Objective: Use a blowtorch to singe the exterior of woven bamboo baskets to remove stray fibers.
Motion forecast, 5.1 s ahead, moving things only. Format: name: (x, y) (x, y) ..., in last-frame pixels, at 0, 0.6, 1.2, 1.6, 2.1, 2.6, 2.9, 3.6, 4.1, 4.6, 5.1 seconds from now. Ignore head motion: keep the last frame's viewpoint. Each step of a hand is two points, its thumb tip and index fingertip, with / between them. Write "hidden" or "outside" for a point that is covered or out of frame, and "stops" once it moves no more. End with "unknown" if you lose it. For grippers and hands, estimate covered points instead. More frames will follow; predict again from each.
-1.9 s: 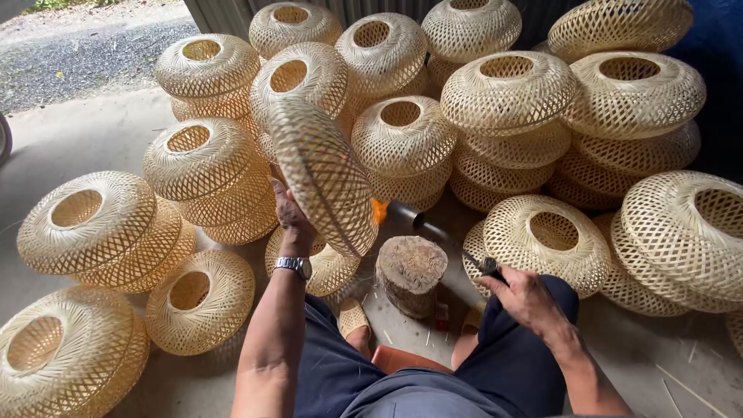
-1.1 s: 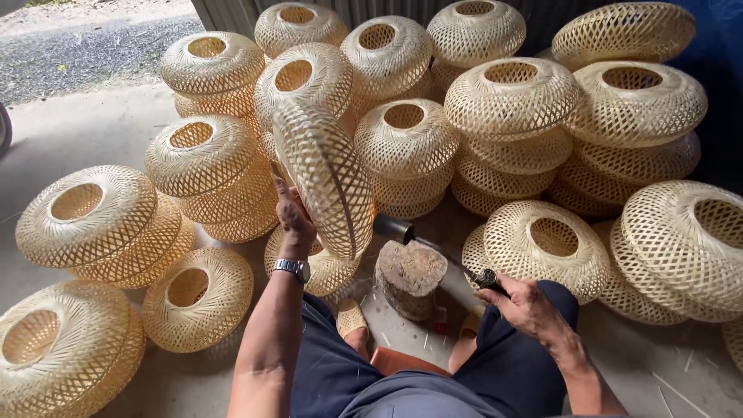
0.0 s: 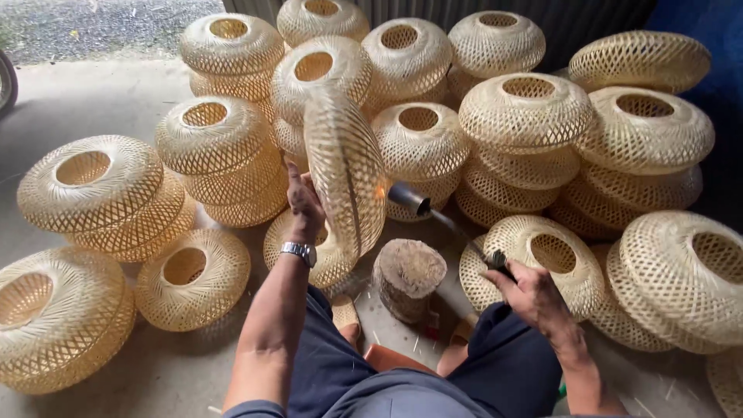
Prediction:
gas blowtorch with green hose: (457, 230) (452, 235) (439, 251) (443, 239) (449, 232) (463, 210) (478, 171) (487, 153) (444, 174) (439, 171) (464, 166)
round woven bamboo basket: (345, 173) (334, 180) (295, 163) (324, 181) (336, 168) (351, 205) (348, 214) (330, 235) (338, 243) (337, 253) (320, 253)
left hand: (289, 168)/(318, 178) (282, 178)/(311, 170) (269, 187)/(286, 173) (284, 171)/(297, 188) (289, 176)/(308, 178) (312, 192)/(321, 179) (305, 200)/(322, 190) (268, 246)/(303, 241) (289, 261)/(315, 253) (284, 265)/(308, 254) (283, 288)/(308, 274)
right hand: (487, 278)/(503, 281) (483, 278)/(496, 283) (474, 290)/(496, 293) (473, 280)/(489, 281) (494, 274)/(513, 275) (509, 249)/(523, 250) (523, 207)/(526, 204) (533, 175)/(548, 187) (495, 197)/(496, 192) (492, 192)/(491, 187) (505, 176)/(515, 182)

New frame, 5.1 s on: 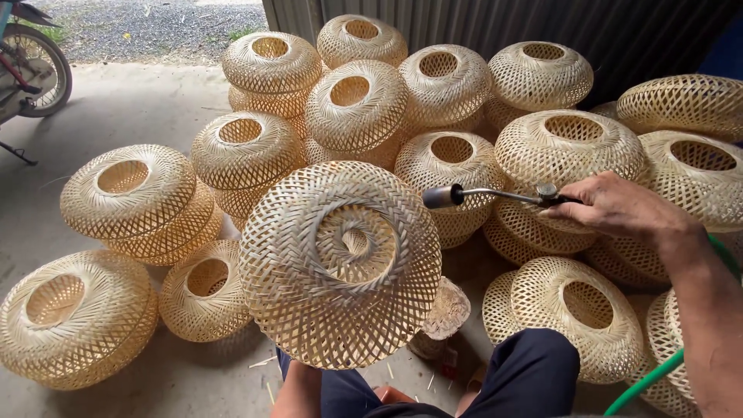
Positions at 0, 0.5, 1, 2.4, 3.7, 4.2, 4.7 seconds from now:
gas blowtorch with green hose: (503, 195) (482, 212) (478, 249) (461, 239) (452, 231) (425, 243) (443, 234)
round woven bamboo basket: (340, 265) (326, 254) (311, 237) (306, 228) (296, 213) (302, 205) (316, 215)
left hand: (300, 297)/(326, 284) (290, 318)/(316, 302) (284, 322)/(311, 304) (277, 269)/(296, 256) (265, 245)/(285, 228) (256, 225)/(273, 209) (262, 231)/(282, 220)
right hand: (548, 211)/(558, 217) (537, 226)/(533, 228) (522, 271)/(517, 267) (502, 266)/(500, 267) (496, 259)/(492, 263) (477, 273)/(475, 276) (485, 258)/(482, 263)

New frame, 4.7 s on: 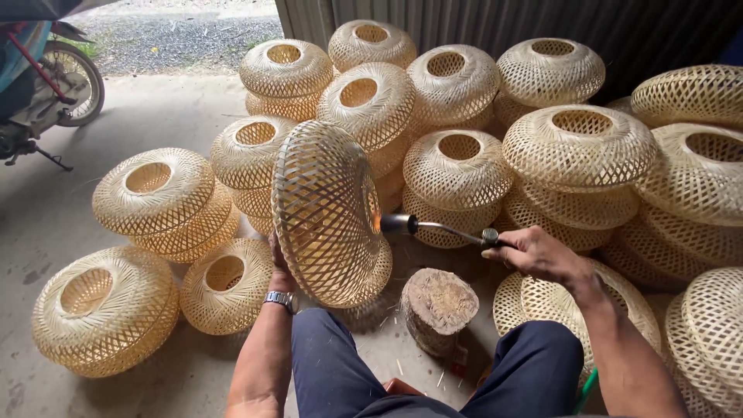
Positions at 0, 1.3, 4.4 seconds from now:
gas blowtorch with green hose: (450, 230) (482, 242) hidden
round woven bamboo basket: (327, 214) (315, 215) outside
left hand: (276, 229)/(295, 218) (292, 255)/(310, 238) (291, 286)/(272, 277)
right hand: (493, 253)/(491, 258) (524, 267)/(521, 276) unknown

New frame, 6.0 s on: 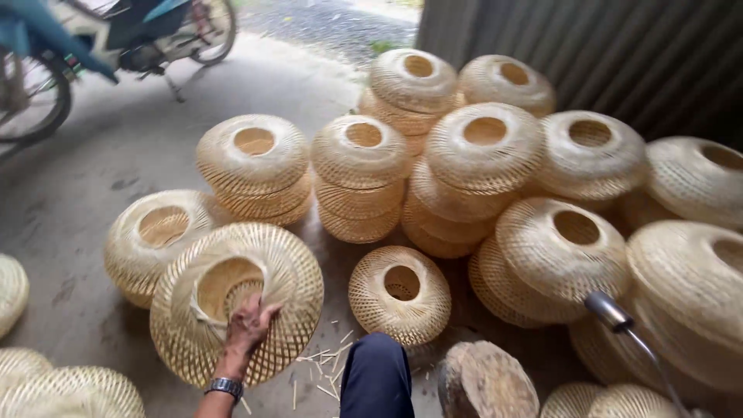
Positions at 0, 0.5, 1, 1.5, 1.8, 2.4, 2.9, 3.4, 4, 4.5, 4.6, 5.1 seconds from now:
gas blowtorch with green hose: (650, 354) outside outside (623, 397) (615, 366) (560, 301) (551, 321) (500, 296) (479, 319) (527, 408) outside (577, 409)
round woven bamboo basket: (237, 304) (466, 288) (513, 334) (504, 338) (497, 337) (488, 331) (485, 332) (493, 328) (493, 328) (493, 328) (493, 328) (508, 339)
left hand: (278, 307)/(265, 302) (459, 339)/(454, 310) (470, 369)/(497, 333) (439, 366)/(444, 323) (443, 368)/(446, 325) (445, 368)/(451, 325) (444, 368)/(450, 327) (418, 320)/(421, 297) (407, 298)/(407, 277) (411, 298)/(410, 277) (414, 300)/(413, 279) (458, 343)/(464, 322)
right hand: (664, 414)/(673, 400) outside outside outside (633, 400)/outside (580, 327)/(613, 345) (566, 351)/(594, 367) (511, 322)/(536, 335) (515, 350)/(521, 357) outside outside outside

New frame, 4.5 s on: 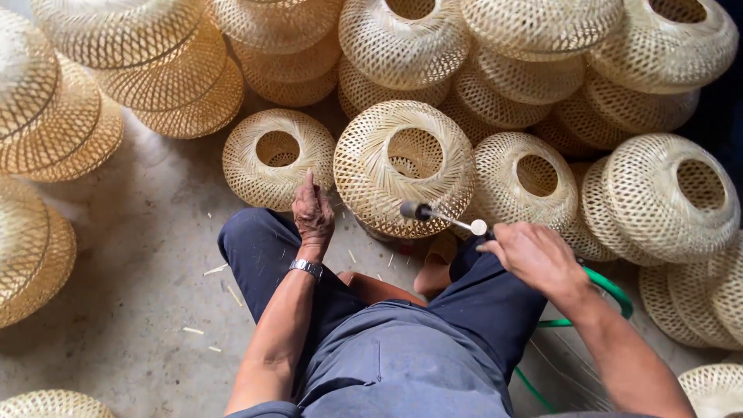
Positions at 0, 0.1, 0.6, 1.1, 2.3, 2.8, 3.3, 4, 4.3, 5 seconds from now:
gas blowtorch with green hose: (453, 221) (471, 231) (488, 200) (443, 174) (435, 194) (429, 187) (438, 186) (426, 190) (419, 191) (430, 188)
round woven bamboo basket: (404, 168) (404, 168) (417, 175) (423, 177) (421, 183) (425, 188) (426, 188) (411, 195) (420, 190) (421, 188)
left hand: (322, 190)/(311, 171) (327, 191)/(315, 171) (382, 205)/(379, 185) (415, 214)/(414, 181) (417, 232)/(416, 187) (431, 234)/(416, 197) (418, 247)/(414, 208) (437, 229)/(418, 207) (411, 240)/(406, 196) (441, 237)/(423, 197)
right hand: (483, 246)/(506, 243) (499, 254)/(521, 253) (509, 231)/(527, 236) (463, 204)/(471, 210) (447, 219)/(455, 210) (445, 212)/(452, 204) (452, 212)/(453, 213) (443, 208)/(449, 206) (443, 215)/(449, 206) (450, 209)/(456, 208)

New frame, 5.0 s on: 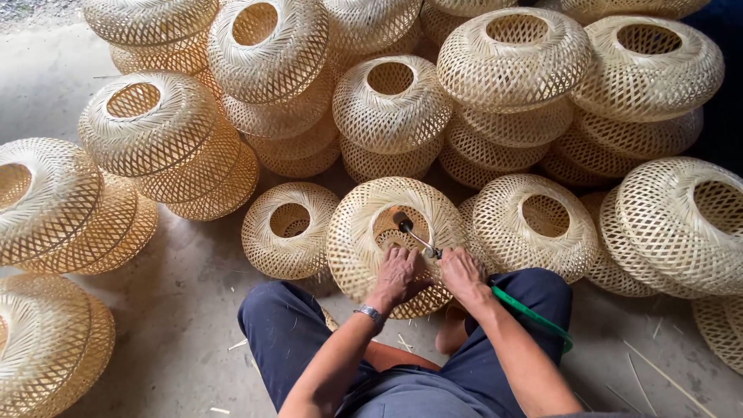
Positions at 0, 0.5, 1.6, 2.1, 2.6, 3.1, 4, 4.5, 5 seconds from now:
gas blowtorch with green hose: (419, 239) (417, 242) (415, 241) (425, 239) (429, 223) (445, 203) (435, 206) (436, 208) (429, 236)
round woven bamboo basket: (397, 246) (387, 249) (392, 251) (391, 252) (370, 203) (379, 179) (388, 175) (389, 183) (409, 185)
left hand: (433, 288)/(413, 249) (427, 287)/(407, 258) (405, 302)/(397, 256) (398, 302)/(395, 258) (399, 262)/(398, 250) (395, 244)/(382, 248) (373, 253)/(396, 235) (375, 256)/(397, 241) (370, 256)/(397, 243)
right hand: (440, 259)/(448, 257) (437, 261)/(444, 262) (439, 260)/(444, 259) (449, 260)/(451, 256) (452, 241)/(457, 244) (470, 216)/(467, 222) (456, 230)/(475, 233) (457, 230)/(473, 234) (458, 248)/(478, 256)

